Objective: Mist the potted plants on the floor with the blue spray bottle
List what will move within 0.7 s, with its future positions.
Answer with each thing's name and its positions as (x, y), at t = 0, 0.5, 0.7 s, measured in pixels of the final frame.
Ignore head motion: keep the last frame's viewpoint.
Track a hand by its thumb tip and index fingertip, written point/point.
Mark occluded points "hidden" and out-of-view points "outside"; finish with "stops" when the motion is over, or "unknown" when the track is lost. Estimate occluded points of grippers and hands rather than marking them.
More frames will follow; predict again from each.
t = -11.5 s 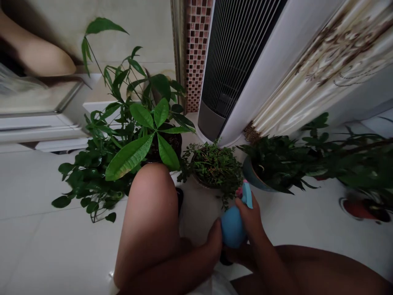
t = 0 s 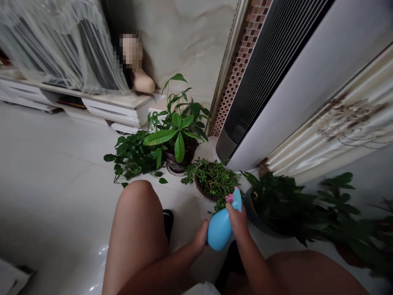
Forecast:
right hand: (227, 201)/(232, 189) (232, 204)/(237, 193) (238, 202)/(243, 194)

